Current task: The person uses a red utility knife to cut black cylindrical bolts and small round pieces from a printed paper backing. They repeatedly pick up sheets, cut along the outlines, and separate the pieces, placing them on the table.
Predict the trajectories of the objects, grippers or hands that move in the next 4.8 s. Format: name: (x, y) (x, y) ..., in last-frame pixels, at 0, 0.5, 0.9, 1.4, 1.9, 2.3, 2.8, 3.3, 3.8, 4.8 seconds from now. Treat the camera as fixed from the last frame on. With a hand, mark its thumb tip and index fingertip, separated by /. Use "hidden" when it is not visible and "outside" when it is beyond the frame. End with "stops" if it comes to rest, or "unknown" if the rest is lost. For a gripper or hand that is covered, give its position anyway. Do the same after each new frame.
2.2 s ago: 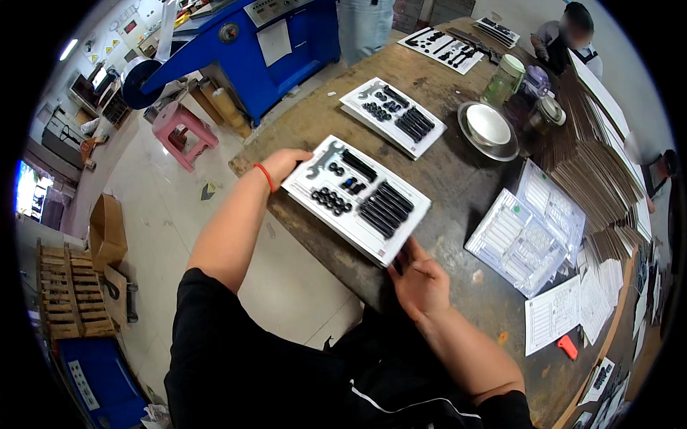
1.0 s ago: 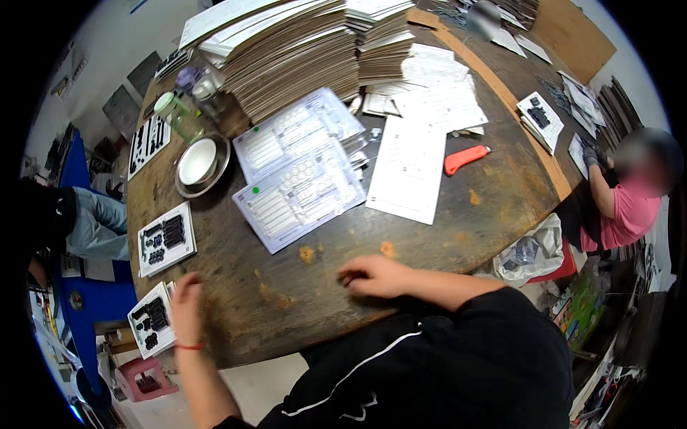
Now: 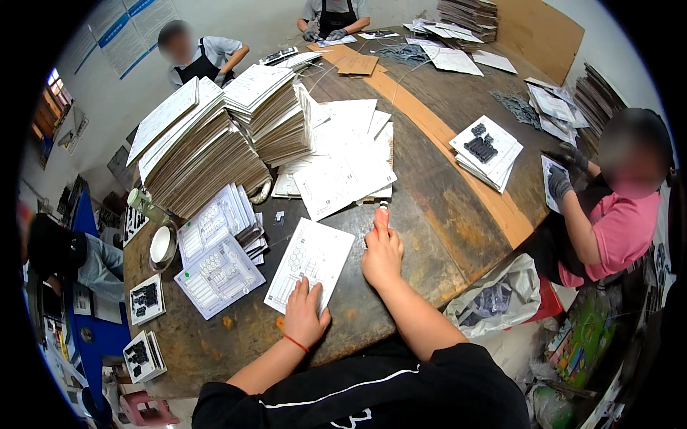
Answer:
red utility knife: (381, 223) (384, 222) (387, 219) (386, 217) (386, 234) (383, 239) (388, 235) stops
white printed backing card: (310, 266) (316, 288) (315, 286) (317, 285) stops
bolt blister pack with brown cardboard back: (357, 64) (357, 64) (357, 64) (357, 64) (357, 64) (357, 64) (357, 64) (359, 67) (364, 74) (348, 284)
left hand: (324, 311)/(317, 286) (313, 332)/(313, 311) (316, 323)/(303, 299) (316, 322)/(302, 298) (313, 349)/(301, 320) (312, 349)/(297, 322) (341, 207)/(329, 184) (345, 218)/(333, 196) (348, 214)/(335, 189) (287, 286)/(281, 278)
right hand: (367, 253)/(368, 240) (376, 244)/(375, 226) (378, 242)/(381, 220) (373, 234)/(386, 214) (380, 256)/(387, 238) (373, 266)/(379, 242) (394, 124)/(401, 104) (372, 81)/(374, 72) (389, 81)/(387, 78) (370, 201)/(371, 199)

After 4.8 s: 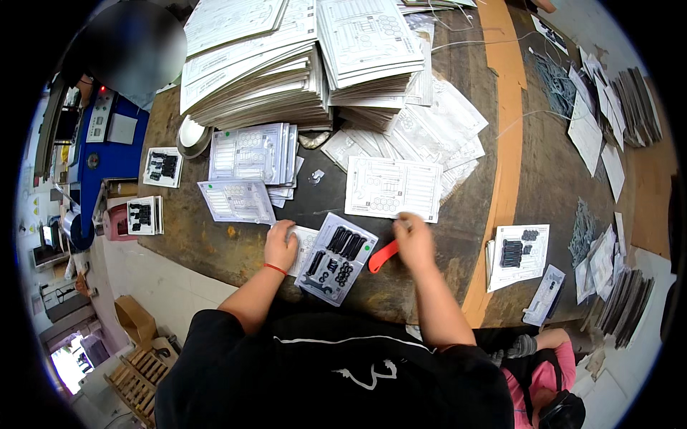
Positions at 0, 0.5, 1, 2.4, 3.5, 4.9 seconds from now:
thick stack of printed cards: (368, 54) (368, 54) (378, 44) (422, 60) (551, 140) (551, 140)
white printed backing card: (393, 189) (393, 189) (393, 189) (393, 189) (396, 193) (426, 159)
bunch of worn embossed white sheets: (424, 139) (424, 139) (424, 139) (424, 139) (424, 139) (386, 186)
left hand: (293, 234)/(292, 223) (296, 238)/(297, 228) (339, 128)/(347, 127) (355, 118)/(361, 111) (355, 194)/(345, 193) (372, 174)/(370, 173)
right hand: (399, 224)/(403, 217) (457, 163)/(471, 169) (439, 75)/(425, 87) (455, 113)/(441, 106) (537, 208)/(533, 205) (458, 171)/(457, 175)

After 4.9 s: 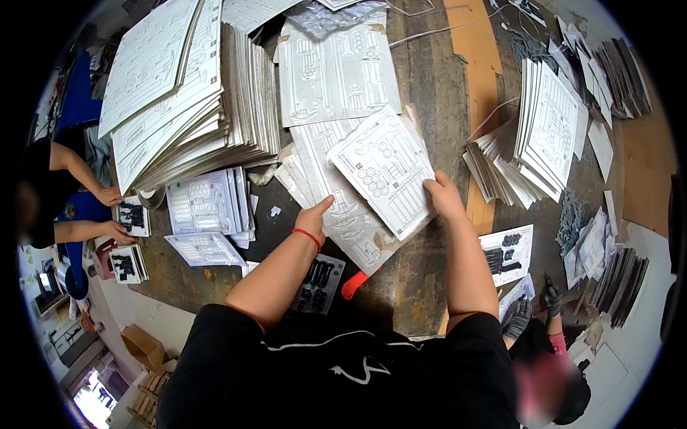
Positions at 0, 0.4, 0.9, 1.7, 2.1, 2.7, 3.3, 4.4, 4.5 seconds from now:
white printed backing card: (251, 269) (251, 269) (251, 269) (251, 269) (251, 269) (251, 269) (251, 269) (265, 308) (265, 311)
bolt blister pack with brown cardboard back: (319, 283) (319, 283) (319, 283) (319, 283) (319, 283) (319, 283) (319, 283) (320, 295) (322, 300)
white printed backing card: (386, 172) (565, 121) (552, 127) stops
bunch of worn embossed white sheets: (349, 204) (371, 224) (395, 188) (359, 113) (348, 146) stops
left hand: (330, 198)/(329, 193) (320, 237)/(321, 233) (333, 258)/(322, 224) (276, 215)/(252, 191) (224, 295)/(215, 280) (217, 302)/(213, 283) (221, 294)/(221, 278) (253, 297)/(258, 289) (249, 300)/(254, 291)
right hand: (424, 181)/(423, 182) (574, 168)/(587, 169) (468, 219)/(488, 185) (421, 134)/(438, 119) (377, 264)/(379, 257) (353, 317)/(357, 297) (365, 309)/(368, 295) (342, 307)/(348, 295) (345, 311)/(349, 299)

